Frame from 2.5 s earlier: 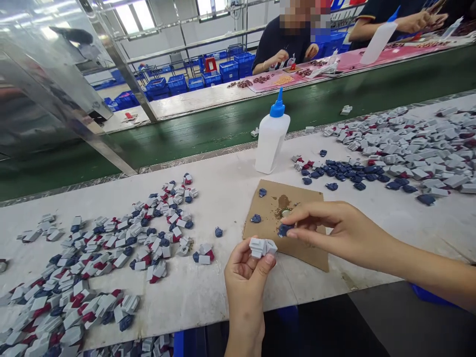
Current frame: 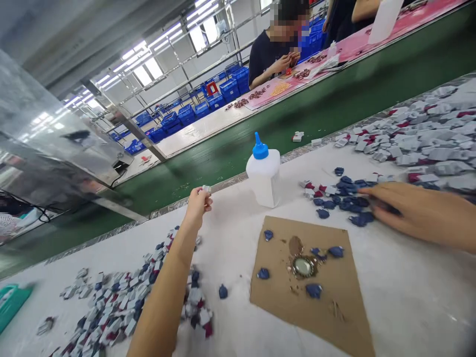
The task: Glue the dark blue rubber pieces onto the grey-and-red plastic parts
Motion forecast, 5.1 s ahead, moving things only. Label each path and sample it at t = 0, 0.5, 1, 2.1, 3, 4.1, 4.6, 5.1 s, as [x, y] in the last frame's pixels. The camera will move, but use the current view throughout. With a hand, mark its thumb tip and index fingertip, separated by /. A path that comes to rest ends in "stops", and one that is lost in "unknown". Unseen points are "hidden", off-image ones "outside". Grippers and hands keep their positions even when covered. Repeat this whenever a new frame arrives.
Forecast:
grey-and-red plastic part: [206, 190] outside outside outside outside hidden hidden hidden
dark blue rubber piece: hidden hidden hidden [298, 276] outside hidden hidden hidden
grey-and-red plastic part: [298, 136] [298, 136] [298, 136] [298, 136] [298, 136] [298, 136] [211, 179] [222, 297]
left hand: [208, 192]/[207, 191] [251, 343]/[241, 315] [265, 344]/[254, 321] outside/[259, 350] outside [208, 211]/[197, 201] [207, 188]/[202, 183] [222, 276]/[217, 270]
right hand: [365, 204]/[352, 190] [373, 214]/[353, 208] [341, 216]/[342, 212] [304, 278]/[291, 271] outside unknown

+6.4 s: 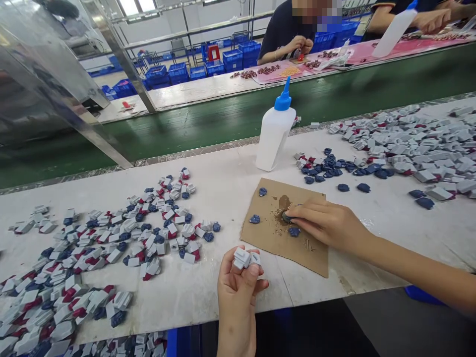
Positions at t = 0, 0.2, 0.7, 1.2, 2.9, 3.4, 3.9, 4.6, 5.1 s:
grey-and-red plastic part: [246, 259] [255, 260] [264, 267] [268, 275] hidden hidden hidden hidden hidden
dark blue rubber piece: [287, 217] [294, 212] [282, 255] [283, 270] hidden hidden hidden hidden hidden
grey-and-red plastic part: [297, 121] hidden hidden hidden [227, 135] [240, 167] [250, 193] [234, 259] [231, 255]
dark blue rubber piece: [425, 202] [425, 202] [425, 202] [425, 202] hidden hidden hidden [340, 214] [293, 210]
left hand: [260, 260]/[243, 249] [269, 263]/[249, 247] [282, 271]/[265, 260] [278, 278]/[267, 266] [216, 149]/[221, 150] unknown
right hand: [297, 218]/[287, 216] [296, 215]/[289, 208] [283, 259]/[274, 250] [284, 276]/[280, 274] unknown

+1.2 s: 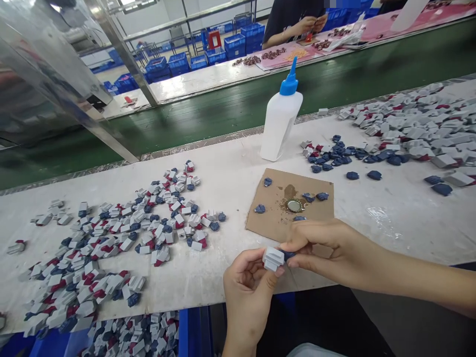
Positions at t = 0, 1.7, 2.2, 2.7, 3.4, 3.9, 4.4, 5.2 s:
grey-and-red plastic part: hidden [205, 148] [226, 169] [243, 186] [228, 238] [237, 242] [238, 243] [245, 238]
dark blue rubber piece: [442, 188] hidden hidden hidden [349, 201] [300, 198] [292, 201] [290, 202]
left hand: [284, 262]/[272, 252] [220, 140]/[224, 141] unknown

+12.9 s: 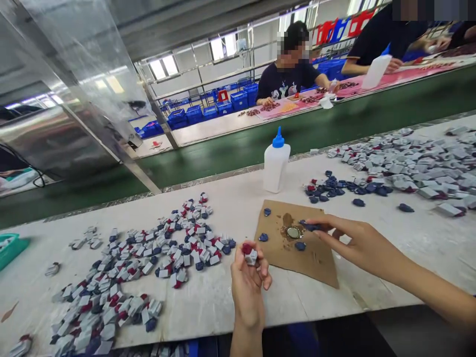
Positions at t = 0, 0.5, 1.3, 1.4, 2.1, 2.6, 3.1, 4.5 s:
small grey-and-red plastic part: [250, 254] [264, 252] [308, 162] [308, 163] [304, 168] stops
dark blue rubber piece: [309, 226] [308, 223] [410, 205] [405, 207] [402, 205] [362, 214] [309, 223] [282, 248]
grey-and-red plastic part: hidden hidden hidden hidden [351, 174] [266, 229] [265, 253] [266, 256]
left hand: [246, 246]/[256, 246] [272, 254]/[261, 243] [314, 163]/[313, 162] [317, 159]/[315, 160] [372, 177]/[358, 172] [273, 227]/[261, 213] [261, 249]/[253, 237] [280, 258]/[273, 256]
right hand: [319, 233]/[306, 223] [311, 227]/[303, 221] [411, 205]/[400, 205] [412, 207]/[400, 206] [404, 206]/[390, 203] [359, 217]/[352, 211] [310, 227]/[301, 221] [281, 251]/[275, 249]

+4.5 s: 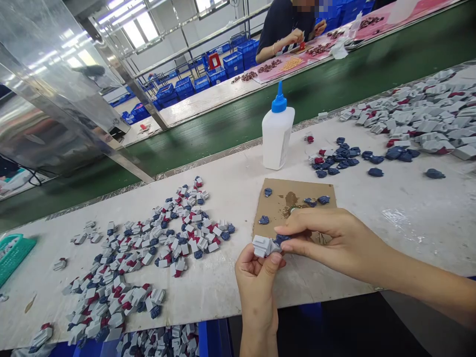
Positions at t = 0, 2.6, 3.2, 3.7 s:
grey-and-red plastic part: hidden [283, 274] [261, 265] [256, 266]
dark blue rubber piece: [434, 174] [388, 187] [313, 201] [297, 211]
left hand: [280, 248]/[273, 244] [278, 265]/[274, 251] [259, 261]/[256, 249] [257, 264]/[250, 259]
right hand: [281, 242]/[275, 239] [394, 191]/[382, 186] [311, 206]/[303, 200] [299, 209]/[300, 216]

